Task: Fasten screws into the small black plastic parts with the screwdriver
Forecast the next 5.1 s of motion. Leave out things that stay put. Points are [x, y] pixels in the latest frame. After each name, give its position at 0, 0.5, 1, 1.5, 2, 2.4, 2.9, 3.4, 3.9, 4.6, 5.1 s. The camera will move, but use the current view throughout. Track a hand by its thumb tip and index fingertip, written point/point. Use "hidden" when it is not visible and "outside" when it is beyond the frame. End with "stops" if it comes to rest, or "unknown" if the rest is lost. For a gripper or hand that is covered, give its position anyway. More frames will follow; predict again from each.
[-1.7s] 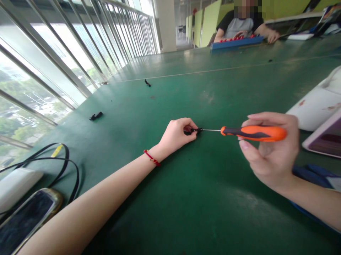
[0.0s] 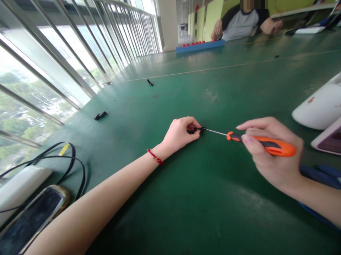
orange and black screwdriver: [250, 141] [249, 134] [249, 143] [249, 143] [247, 133] [250, 131] [249, 143] [250, 139] [251, 139] [251, 138] [250, 141]
right hand: [237, 138]/[241, 129] [238, 141]/[250, 125] [237, 142]/[247, 123] [238, 141]/[239, 127] [237, 143]/[246, 120] [239, 140]/[248, 120] [237, 142]/[240, 128] [240, 140]/[245, 129] [240, 142]/[252, 122] [240, 142]/[251, 122] [240, 140]/[245, 124]

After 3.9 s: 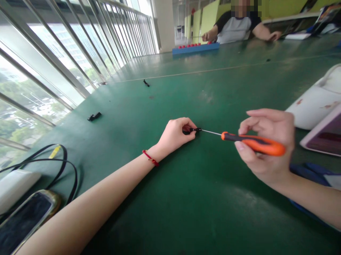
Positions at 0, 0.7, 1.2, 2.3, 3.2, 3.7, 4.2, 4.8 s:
right hand: [233, 143]/[244, 124] [233, 143]/[243, 124] [234, 141]/[238, 126] [227, 138]/[228, 133] [231, 143]/[232, 143] [231, 143]/[232, 143] [230, 140]/[234, 139] [231, 142]/[241, 126]

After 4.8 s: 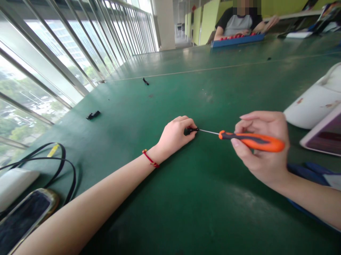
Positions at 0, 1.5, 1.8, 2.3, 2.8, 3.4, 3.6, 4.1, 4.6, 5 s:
right hand: [230, 141]/[241, 124] [231, 144]/[244, 122] [232, 144]/[242, 124] [230, 146]/[236, 127] [227, 145]/[229, 133] [226, 146]/[230, 131] [230, 144]/[237, 126] [226, 146]/[231, 129] [228, 145]/[233, 133] [230, 143]/[235, 130]

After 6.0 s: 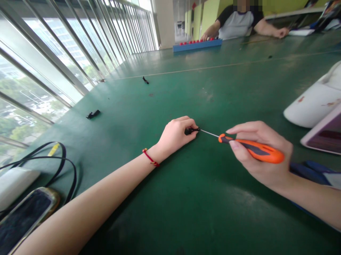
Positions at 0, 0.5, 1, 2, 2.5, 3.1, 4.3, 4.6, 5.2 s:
orange and black screwdriver: [241, 144] [242, 135] [244, 145] [241, 138] [243, 144] [244, 135] [215, 92] [217, 93] [221, 95]
small black plastic part: [192, 130] [192, 131] [192, 131] [193, 131] [192, 130] [192, 130] [194, 124] stops
left hand: [194, 132]/[196, 132] [194, 133]/[196, 133] [194, 133]/[196, 132] [194, 133]/[196, 133] [194, 132]/[196, 132] [194, 132]/[196, 132] [199, 127]/[199, 126] stops
right hand: [227, 144]/[229, 135] [231, 144]/[241, 125] [228, 147]/[236, 124] [229, 146]/[239, 123] [226, 143]/[230, 131] [230, 140]/[241, 127] [211, 70]/[214, 80] [211, 74]/[217, 82] [213, 75]/[216, 84]

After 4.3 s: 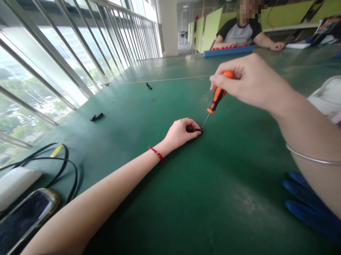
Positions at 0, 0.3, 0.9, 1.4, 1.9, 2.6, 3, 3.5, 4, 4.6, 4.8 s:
orange and black screwdriver: [216, 101] [217, 102] [221, 104] [217, 104] [219, 104] [218, 103] [216, 103] [219, 105] [217, 105] [224, 91] [209, 116]
left hand: [200, 133]/[199, 132] [199, 132]/[199, 131] [200, 132]/[200, 131] [200, 132]/[200, 131] [200, 131]/[200, 131] [199, 131]/[200, 131] [200, 131]/[199, 131] [199, 132]/[200, 131] [199, 132]/[200, 131] [196, 130]/[196, 128] [196, 130]/[196, 126]
right hand: [212, 81]/[215, 90] [212, 85]/[217, 92] [214, 86]/[217, 93] [213, 95]/[214, 89] [214, 90]/[220, 94] [212, 94]/[215, 88] [210, 98]/[215, 90] [212, 95]/[214, 92] [209, 93]/[215, 95] [219, 90]/[214, 96] [210, 123]/[205, 121]

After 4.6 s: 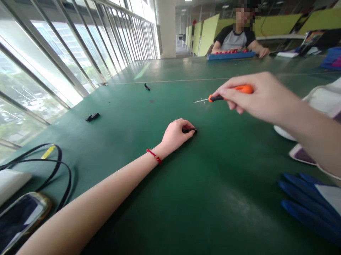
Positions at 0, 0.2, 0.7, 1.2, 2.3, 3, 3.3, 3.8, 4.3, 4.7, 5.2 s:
orange and black screwdriver: [223, 96] [207, 119] [204, 126] [203, 125] [205, 123] [204, 124] [205, 125] [212, 122] [209, 123] stops
small black plastic part: [190, 130] [190, 130] [192, 130] [193, 131] [194, 130] [195, 130] [195, 131] [194, 135] [102, 125] [97, 132] [98, 133]
left hand: [195, 132]/[195, 131] [195, 132]/[194, 128] [195, 131]/[195, 131] [197, 132]/[196, 132] [197, 130]/[196, 131] [197, 132]/[197, 131] [197, 133]/[198, 132] [194, 138]/[195, 138] [109, 127]/[103, 126] [99, 131]/[95, 133] [98, 132]/[95, 132]
right hand: [218, 95]/[213, 100] [209, 126]/[203, 124] [203, 135]/[200, 130] [201, 134]/[199, 132] [201, 133]/[200, 129] [203, 131]/[201, 130] [204, 132]/[202, 130] [212, 126]/[207, 127] [210, 128]/[204, 129] stops

